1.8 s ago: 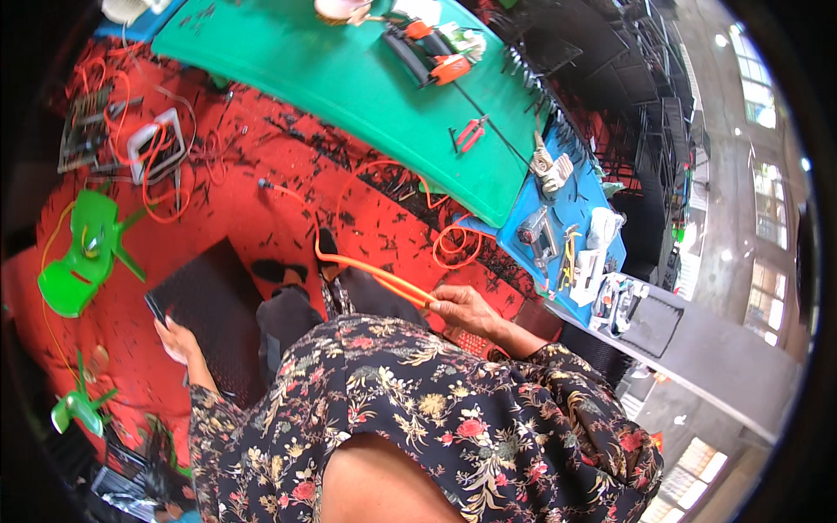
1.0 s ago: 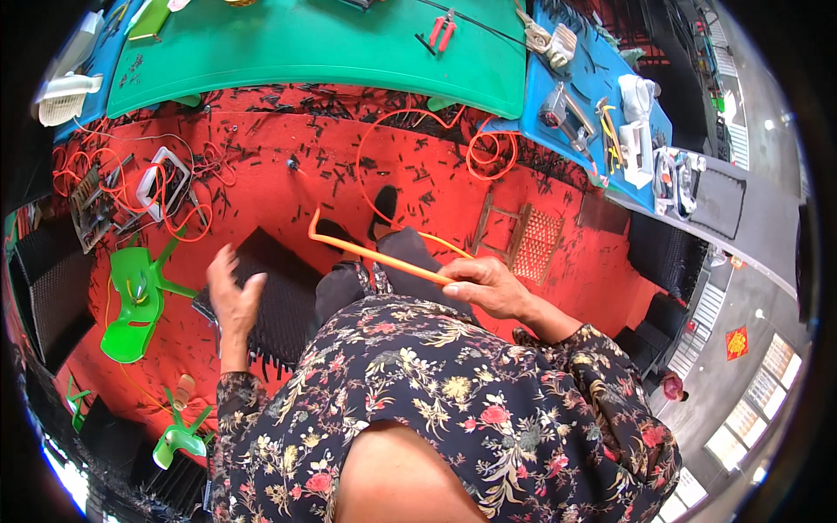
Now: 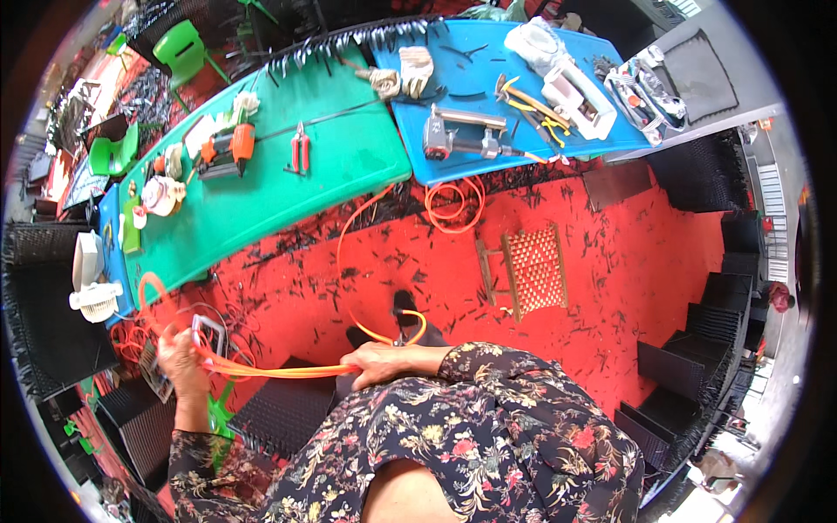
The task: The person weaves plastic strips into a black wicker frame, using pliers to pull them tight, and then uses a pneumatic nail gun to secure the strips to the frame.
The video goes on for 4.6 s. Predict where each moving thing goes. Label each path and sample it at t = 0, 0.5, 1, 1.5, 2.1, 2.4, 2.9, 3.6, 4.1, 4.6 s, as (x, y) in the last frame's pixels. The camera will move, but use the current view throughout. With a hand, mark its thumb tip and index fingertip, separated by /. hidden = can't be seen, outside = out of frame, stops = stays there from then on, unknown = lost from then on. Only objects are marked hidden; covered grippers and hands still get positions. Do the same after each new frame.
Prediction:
orange air hose: (268, 373) (253, 380) (442, 327) (396, 348) (383, 375) (376, 374) (439, 311) (303, 232) (262, 252) hidden
left hand: (185, 331)/(175, 321) (127, 325)/(127, 333) (287, 299)/(281, 297) (373, 252)/(365, 258) (341, 273)/(342, 276) (329, 277)/(330, 280) (313, 311)/(311, 313) (260, 355)/(260, 355) (298, 414)/(302, 416) (334, 425)/(335, 423)
right hand: (358, 388)/(354, 374) (392, 391)/(394, 384) (449, 414)/(459, 411) (413, 440)/(419, 438) (411, 443)/(424, 438) (415, 439)/(427, 429) (433, 359)/(436, 356) (322, 267)/(330, 274) (293, 250)/(300, 248) (341, 318)/(336, 316)

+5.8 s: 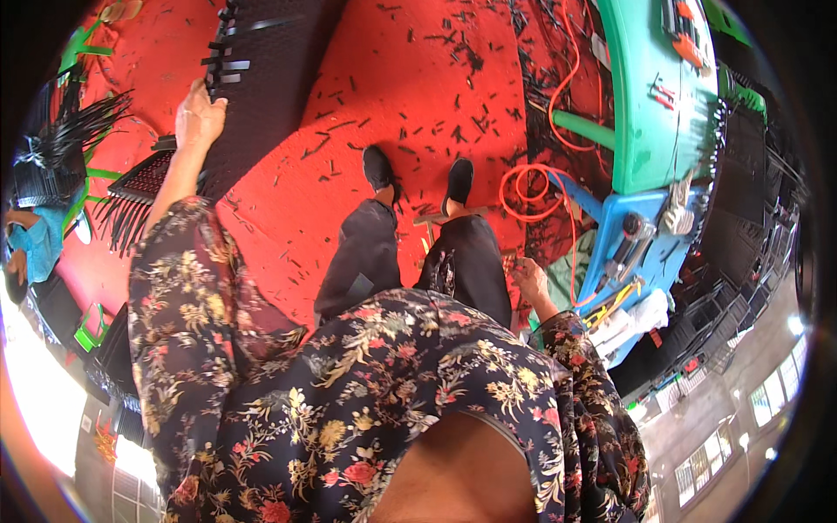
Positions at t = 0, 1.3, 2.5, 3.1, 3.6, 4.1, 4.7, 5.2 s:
black wicker frame: (255, 92) (198, 96) (342, 73) (350, 91) (364, 100) (340, 111) (349, 133) (362, 143)
yellow-handled cutting pliers: (640, 338) (640, 338) (640, 338) (640, 338) (626, 296) (627, 292) (533, 394) (531, 345)
left hand: (220, 96)/(202, 82) (80, 298)/(67, 299) (466, 355)/(539, 368) (384, 35)/outside (383, 51)/outside (439, 76)/(465, 30) (464, 73)/(455, 70) (482, 93)/(474, 89)
right hand: (515, 272)/(518, 259) outside (447, 106)/(484, 70) (659, 237)/(663, 231) (633, 298)/(635, 295) (621, 285)/(645, 283) (575, 188)/(603, 155) (573, 164)/(585, 124)

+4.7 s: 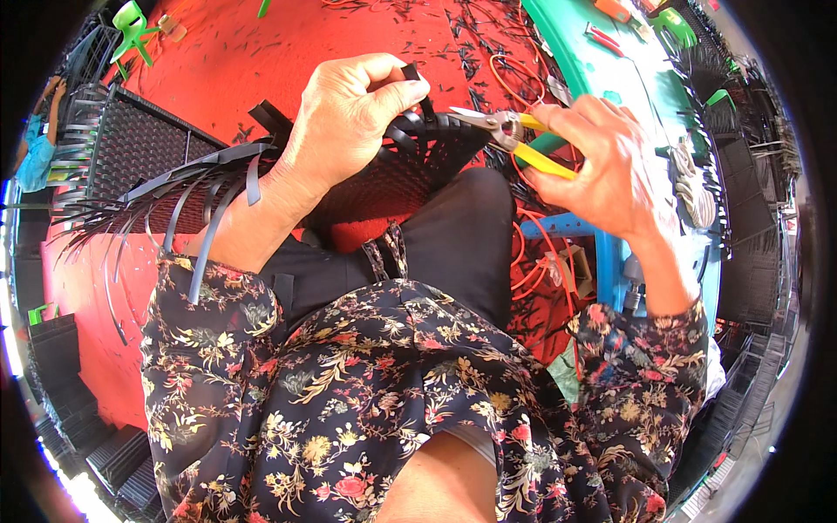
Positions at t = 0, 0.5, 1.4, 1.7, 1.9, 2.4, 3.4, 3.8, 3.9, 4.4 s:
black wicker frame: (353, 183) (363, 184) (309, 179) (309, 179) (312, 183) (224, 197) (293, 198) (304, 195) (309, 192) (283, 202)
yellow-handled cutting pliers: (521, 136) (499, 127) (671, 332) (670, 340) (669, 349) stops
left hand: (417, 88)/(415, 98) (431, 96)/(429, 104) (320, 234)/(320, 228) (402, 256)/(395, 251) (450, 265)/(450, 251) (464, 158)/(448, 142) (458, 157)/(428, 149) (449, 162)/(426, 152) (444, 163)/(426, 152) (425, 161)/(452, 140)
right hand: (545, 167)/(544, 121) (533, 150)/(523, 113) (675, 317)/(691, 319) (545, 143)/(545, 105) (431, 101)/(430, 77) (490, 131)/(490, 128) (476, 46)/(483, 83) (432, 58)/(460, 67) (421, 76)/(456, 85) (415, 119)/(433, 126)

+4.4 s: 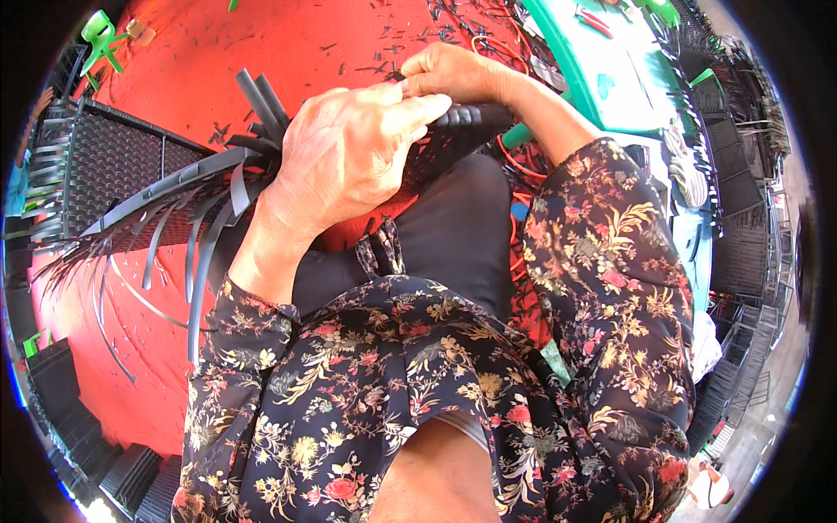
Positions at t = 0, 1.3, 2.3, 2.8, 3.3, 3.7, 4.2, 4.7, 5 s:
black wicker frame: (262, 183) (245, 185) (252, 183) (251, 183) (243, 197) (247, 196) (258, 186) (264, 183) (349, 189)
left hand: (408, 127)/(435, 104) (399, 160)/(421, 106) (403, 146)/(416, 106) (411, 128)/(417, 106) (419, 128)/(422, 101) (422, 129)/(413, 106) (417, 124)/(404, 108) (416, 121)/(419, 98) (413, 115)/(409, 93)
right hand: (394, 92)/(413, 98) (416, 96)/(395, 93) (420, 110)/(400, 108) (431, 125)/(436, 106) (448, 115)/(458, 107) (442, 102)/(452, 96) (420, 84)/(423, 75) (440, 59)/(436, 45) (437, 155)/(445, 118)

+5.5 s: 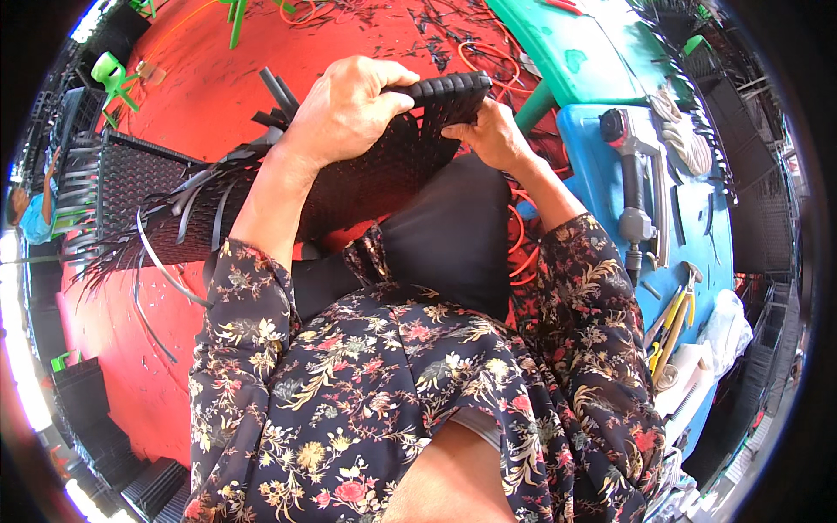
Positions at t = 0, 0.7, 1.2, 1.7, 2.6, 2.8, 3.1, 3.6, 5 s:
black wicker frame: (343, 177) (372, 170) (370, 180) (394, 181) (397, 164) (387, 163) (329, 113) stops
grey pneumatic nail gun: (637, 177) (637, 177) (644, 182) (646, 191) (639, 187) (639, 187) (616, 168) (603, 139) (564, 135)
left hand: (398, 99)/(408, 85) (410, 101)/(418, 90) (436, 102)/(442, 90) (426, 98)/(433, 81) (422, 74)/(423, 50) (392, 73)/(393, 39) (566, 208)/(610, 167) (551, 218)/(572, 173) (529, 206)/(530, 175)
right hand: (442, 132)/(444, 103) (542, 103)/(558, 73) (616, 184)/(652, 174) (621, 193)/(650, 170) (639, 270)/(653, 257) (665, 252)/(668, 249) (635, 224)/(635, 222) (594, 206)/(601, 208) (551, 226)/(569, 219)

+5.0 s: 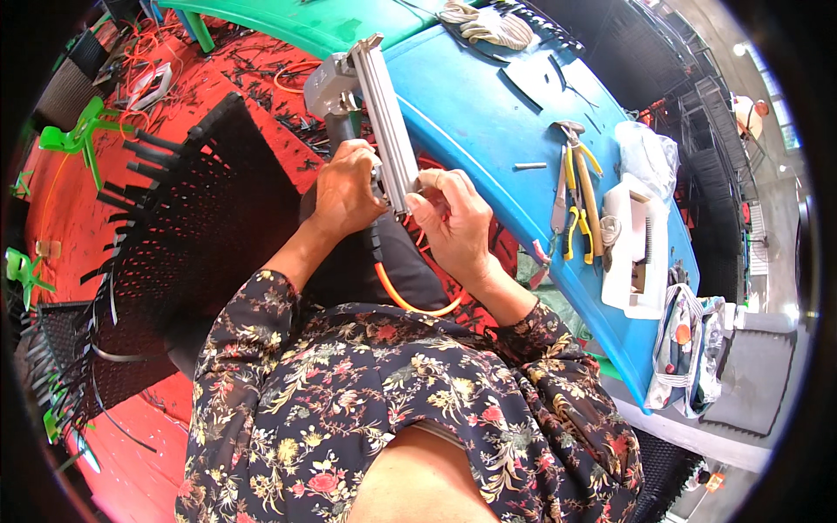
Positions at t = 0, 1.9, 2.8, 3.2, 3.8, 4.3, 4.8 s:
grey pneumatic nail gun: (364, 124) (346, 154) (350, 138) (351, 155) (334, 174) (325, 168) (329, 169)
left hand: (394, 185)/(376, 163) (352, 181)/(351, 159) (377, 188)/(365, 171) (379, 188)/(365, 166) (354, 183)/(344, 167) (345, 183)/(338, 163) (347, 183)/(339, 165)
right hand: (407, 197)/(419, 180) (646, 266)/(651, 261) (356, 81)/(366, 58) (348, 100)/(345, 87) (631, 276)/(629, 272) (618, 272)/(613, 263) (608, 258)/(613, 260)

